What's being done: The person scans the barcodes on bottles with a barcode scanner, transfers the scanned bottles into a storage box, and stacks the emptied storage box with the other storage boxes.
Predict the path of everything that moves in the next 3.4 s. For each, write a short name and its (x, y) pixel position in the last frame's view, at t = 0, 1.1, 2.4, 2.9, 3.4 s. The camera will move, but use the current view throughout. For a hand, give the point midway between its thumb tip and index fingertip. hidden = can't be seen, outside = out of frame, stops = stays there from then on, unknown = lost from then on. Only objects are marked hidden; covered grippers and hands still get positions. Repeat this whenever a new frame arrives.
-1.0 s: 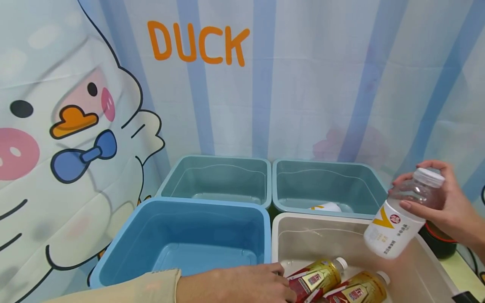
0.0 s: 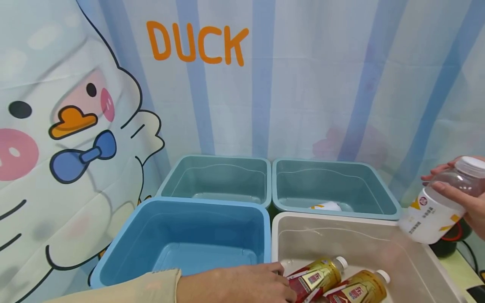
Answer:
clear bottle with white and yellow label: (440, 204) (452, 209) (449, 224) stops
right hand: (418, 174) (439, 173) (424, 197) stops

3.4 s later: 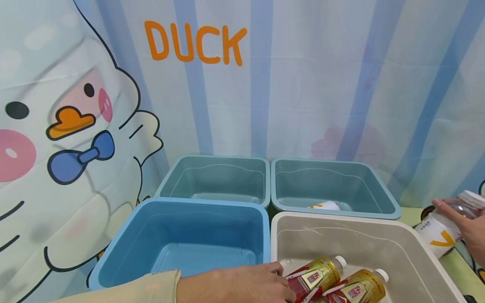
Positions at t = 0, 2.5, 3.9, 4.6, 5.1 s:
right hand: (421, 199) (437, 191) (438, 191) (431, 195) (429, 194)

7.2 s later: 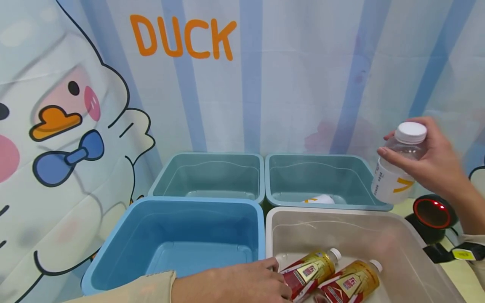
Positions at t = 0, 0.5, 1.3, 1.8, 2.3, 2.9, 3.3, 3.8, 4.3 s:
clear bottle with white and yellow label: (399, 165) (361, 171) (336, 180) (326, 185) (305, 197) stops
right hand: (375, 141) (330, 157) (296, 184) (293, 186) (292, 183) (291, 190) (293, 200) (302, 216) (318, 234)

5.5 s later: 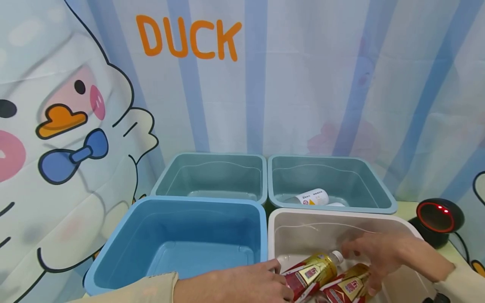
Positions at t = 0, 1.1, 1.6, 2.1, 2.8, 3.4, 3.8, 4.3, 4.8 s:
tea bottle with red and gold label: (350, 286) (348, 286) (348, 285) (347, 284) (350, 281) (353, 277) (359, 274) (363, 257) (367, 240)
right hand: (344, 265) (345, 275) (343, 275) (348, 271) (345, 267) (351, 259) (350, 249) (347, 226) (350, 215)

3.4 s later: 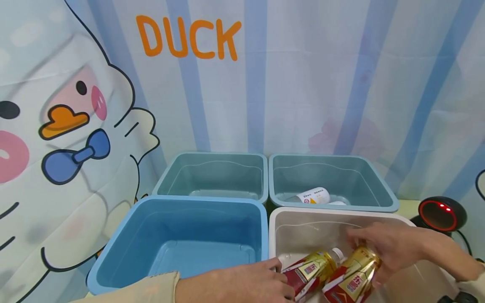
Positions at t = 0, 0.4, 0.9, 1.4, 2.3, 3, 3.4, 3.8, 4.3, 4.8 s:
tea bottle with red and gold label: (354, 275) (359, 271) (364, 255) (367, 239) (386, 224) (396, 211) (406, 205) (423, 193) (431, 185) (444, 185)
right hand: (351, 258) (350, 247) (347, 224) (351, 213) (361, 197) (373, 185) (379, 180) (395, 168) (409, 158) (421, 158)

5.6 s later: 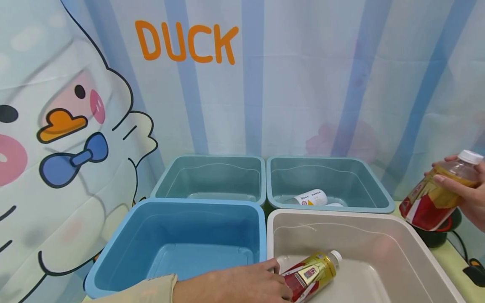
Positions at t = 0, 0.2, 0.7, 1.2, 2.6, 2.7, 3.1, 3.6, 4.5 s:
tea bottle with red and gold label: (440, 193) (439, 195) (438, 199) (433, 199) (427, 183) (424, 181) (411, 174) (389, 169) (333, 169)
right hand: (421, 166) (420, 168) (418, 171) (418, 171) (407, 158) (404, 158) (387, 156) (362, 156) (304, 162)

